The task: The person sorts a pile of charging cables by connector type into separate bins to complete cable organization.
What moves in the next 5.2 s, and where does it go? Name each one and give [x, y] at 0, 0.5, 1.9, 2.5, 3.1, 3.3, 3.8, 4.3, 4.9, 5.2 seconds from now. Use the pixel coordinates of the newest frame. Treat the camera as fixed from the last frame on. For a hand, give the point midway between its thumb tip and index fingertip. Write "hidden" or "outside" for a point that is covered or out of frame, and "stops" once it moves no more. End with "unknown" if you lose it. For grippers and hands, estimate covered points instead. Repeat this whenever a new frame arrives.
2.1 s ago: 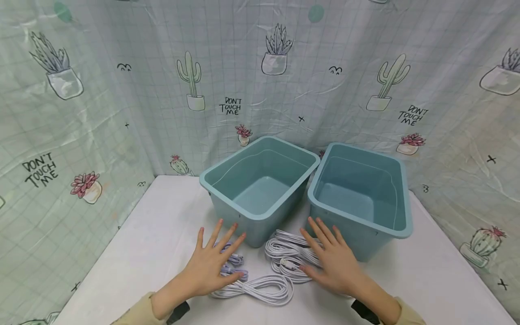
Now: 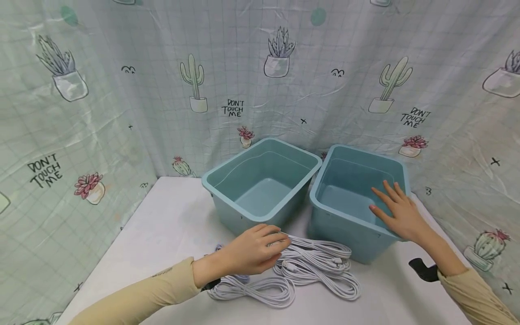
left hand: [283, 250] [298, 258] [303, 247] [303, 246] [303, 246] [303, 248] [302, 247] [304, 249] [305, 246] [305, 245]

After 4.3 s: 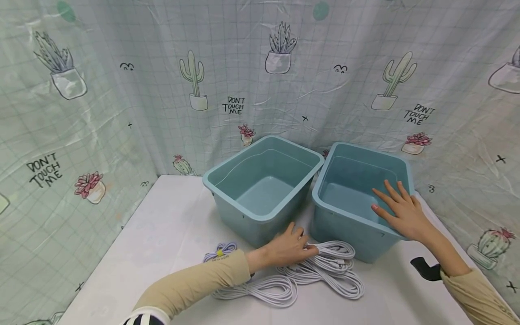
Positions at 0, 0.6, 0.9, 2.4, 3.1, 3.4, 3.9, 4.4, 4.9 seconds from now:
small coiled white cable: [318, 246] [319, 244] [320, 243] [322, 218] [294, 193] [281, 179] [273, 160] [279, 155] [274, 156]
left hand: [307, 248] [308, 245] [308, 244] [301, 222] [277, 197] [267, 184] [260, 167] [266, 158] [266, 158]

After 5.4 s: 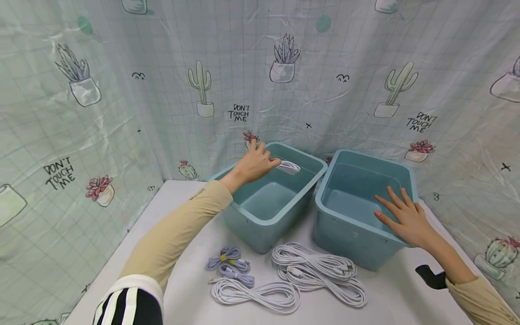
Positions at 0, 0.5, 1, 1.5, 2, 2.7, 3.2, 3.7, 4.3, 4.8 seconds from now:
small coiled white cable: [278, 164] [264, 206] stops
left hand: [271, 163] [274, 164] [274, 168] [268, 185] [266, 210] [281, 234] [300, 253] [316, 267] [315, 265] [311, 261]

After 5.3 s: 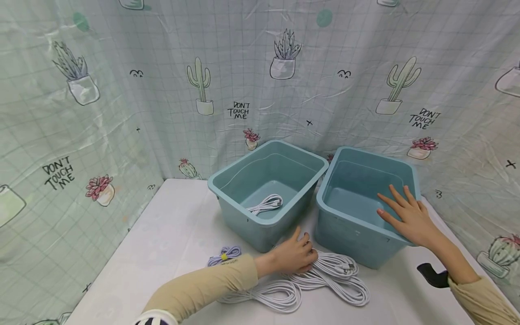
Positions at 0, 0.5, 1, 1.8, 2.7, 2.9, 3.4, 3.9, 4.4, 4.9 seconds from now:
thick coiled white cable: [316, 258] [316, 258] [316, 259] [317, 260] [316, 257] [316, 255] [312, 243] [303, 225] [280, 200] [256, 179]
left hand: [311, 260] [312, 261] [312, 258] [315, 260] [311, 257] [311, 253] [311, 242] [300, 222] [278, 199] [256, 181]

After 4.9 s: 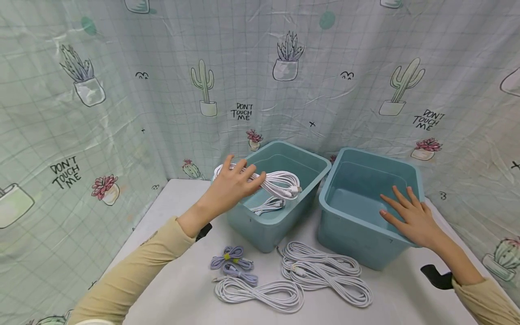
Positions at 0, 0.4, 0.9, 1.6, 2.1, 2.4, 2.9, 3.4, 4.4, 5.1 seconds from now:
thick coiled white cable: [258, 179] [253, 167] [258, 160] [264, 155] [269, 158] [269, 160] [270, 163] [270, 209] stops
left hand: [259, 181] [254, 168] [260, 159] [268, 155] [270, 159] [271, 161] [271, 164] [273, 161] [273, 170] [275, 194]

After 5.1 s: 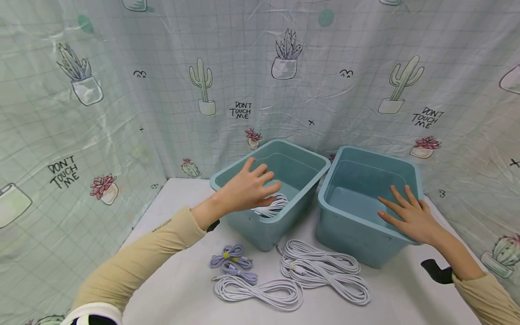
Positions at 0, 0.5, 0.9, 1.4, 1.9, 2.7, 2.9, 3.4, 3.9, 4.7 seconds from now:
figure-eight coiled white cable: [258, 292] [258, 292] [258, 292] [258, 292] [258, 292] [258, 292] [258, 291] [262, 290] [267, 287] [268, 268]
left hand: [274, 192] [282, 217] [283, 247] [268, 281] [261, 295] [260, 292] [259, 291] [260, 289] [266, 285] [269, 266]

